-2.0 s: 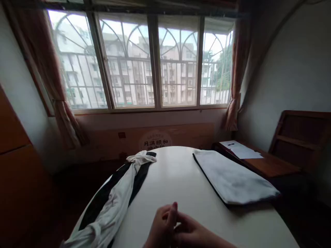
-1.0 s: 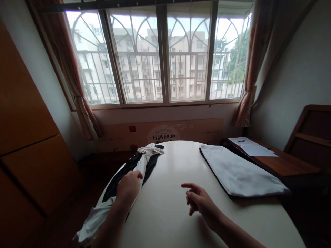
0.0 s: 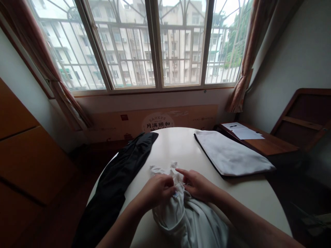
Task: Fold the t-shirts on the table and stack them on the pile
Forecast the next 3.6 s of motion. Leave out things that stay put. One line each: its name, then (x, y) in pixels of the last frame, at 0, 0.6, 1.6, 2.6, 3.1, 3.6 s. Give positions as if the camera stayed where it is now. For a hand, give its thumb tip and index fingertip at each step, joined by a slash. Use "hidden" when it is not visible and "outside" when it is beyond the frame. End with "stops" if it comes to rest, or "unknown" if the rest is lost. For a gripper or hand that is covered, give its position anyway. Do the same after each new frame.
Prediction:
white t-shirt: (181, 214) (172, 201) (179, 203) (175, 205) (170, 203) (164, 195)
left hand: (175, 189)/(171, 192) (146, 158)/(144, 161) (169, 175)/(173, 176) (166, 168)/(166, 169) (149, 174)/(158, 168) (138, 156)/(140, 167)
right hand: (184, 187)/(174, 171) (205, 162)/(202, 162) (185, 177)/(182, 162) (198, 168)/(189, 164) (214, 170)/(198, 161) (219, 161)/(209, 149)

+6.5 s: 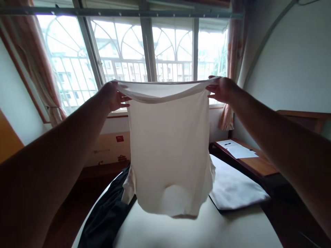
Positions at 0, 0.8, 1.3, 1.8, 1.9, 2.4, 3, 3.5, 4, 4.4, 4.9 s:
white t-shirt: (170, 148) (190, 233) outside outside outside (180, 223) (184, 214) (185, 211) (185, 212) stops
right hand: (215, 81)/(208, 80) outside outside unknown

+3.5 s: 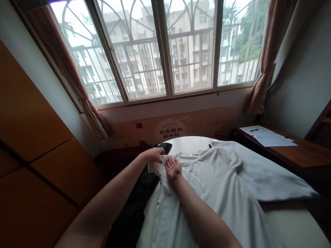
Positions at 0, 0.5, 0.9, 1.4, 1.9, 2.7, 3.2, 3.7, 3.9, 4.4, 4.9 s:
white t-shirt: (204, 193) (205, 194) (204, 194) (205, 196) (205, 196) (200, 203) (208, 207) (203, 195) (201, 191) stops
left hand: (160, 162)/(163, 155) (150, 159)/(147, 161) (162, 154)/(159, 157) (164, 182)/(163, 173) (158, 181)/(163, 173) (179, 168)/(173, 159) (178, 166)/(173, 158) (176, 166)/(173, 158) unknown
right hand: (175, 159)/(170, 156) (172, 157)/(170, 156) (172, 158)/(167, 159) (176, 157)/(168, 157) (194, 153)/(186, 148) (199, 133)/(195, 129) (241, 154)/(247, 156) unknown

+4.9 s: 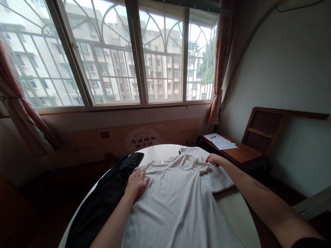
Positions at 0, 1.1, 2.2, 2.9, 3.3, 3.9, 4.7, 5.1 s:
white t-shirt: (173, 200) (173, 198) (173, 201) (173, 199) (171, 204) (173, 199) (166, 198) (166, 199)
right hand: (205, 161)/(206, 162) (205, 156)/(207, 147) (209, 170)/(208, 157) (204, 156)/(207, 158) (188, 154)/(188, 151) (199, 174)/(197, 164) (200, 173)/(195, 163) (200, 173)/(194, 170)

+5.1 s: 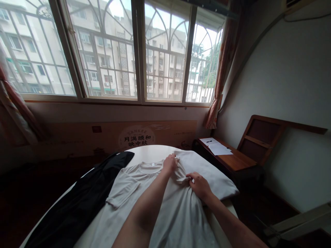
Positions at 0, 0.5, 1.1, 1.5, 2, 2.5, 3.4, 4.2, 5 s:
white t-shirt: (153, 207) (155, 213) (160, 244) (160, 244) outside outside (153, 219) (141, 204) (134, 204)
left hand: (177, 159)/(176, 158) (180, 195)/(183, 191) outside unknown
right hand: (192, 181)/(186, 177) (190, 181)/(186, 179) (243, 232)/(236, 220) outside outside unknown

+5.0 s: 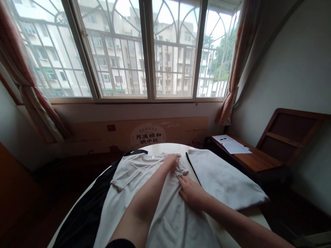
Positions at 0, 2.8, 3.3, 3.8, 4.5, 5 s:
white t-shirt: (150, 201) outside outside outside stops
right hand: (181, 192)/(178, 179) outside outside outside outside unknown

